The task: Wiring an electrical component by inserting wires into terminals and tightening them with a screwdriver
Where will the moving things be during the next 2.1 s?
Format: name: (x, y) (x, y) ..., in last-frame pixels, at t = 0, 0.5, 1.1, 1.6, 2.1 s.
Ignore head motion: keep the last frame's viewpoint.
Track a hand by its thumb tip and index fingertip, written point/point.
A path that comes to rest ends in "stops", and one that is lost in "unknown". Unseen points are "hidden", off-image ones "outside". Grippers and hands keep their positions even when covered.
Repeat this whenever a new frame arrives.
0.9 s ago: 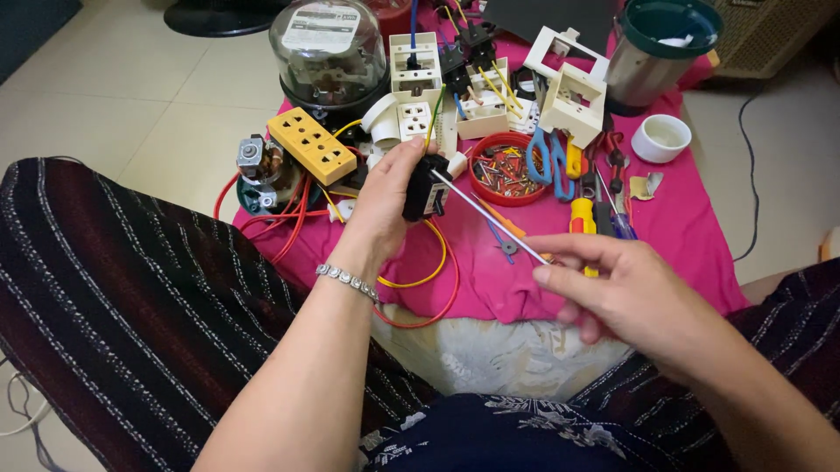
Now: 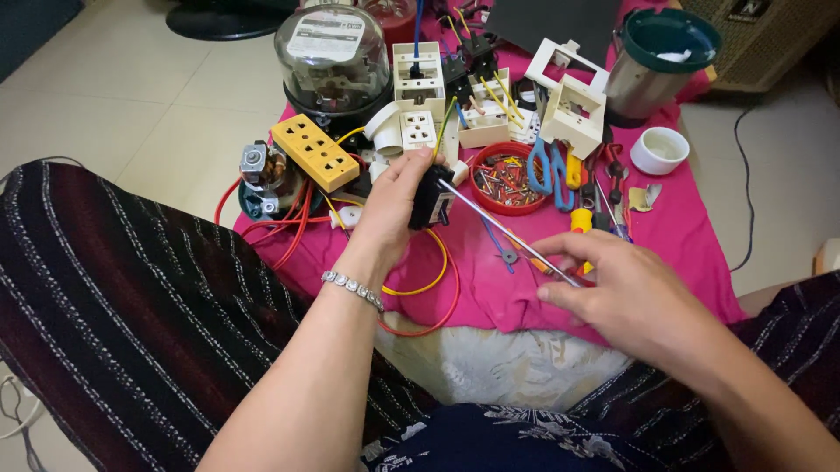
black electrical socket module: (430, 198) (471, 221) (482, 212) (485, 218) (489, 220)
long-shaft screwdriver: (551, 267) (569, 156) (590, 132) (567, 136) (564, 140)
short yellow-green wire: (444, 127) (498, 163) (541, 174) (536, 174) (517, 162)
left hand: (424, 150)/(441, 164) (475, 176)/(494, 188) (501, 212)/(497, 168) (502, 215)/(501, 179) (491, 186)/(509, 174)
right hand: (542, 296)/(536, 258) (534, 189)/(527, 178) (545, 174)/(544, 169) (535, 176)/(537, 169) (544, 164)/(536, 145)

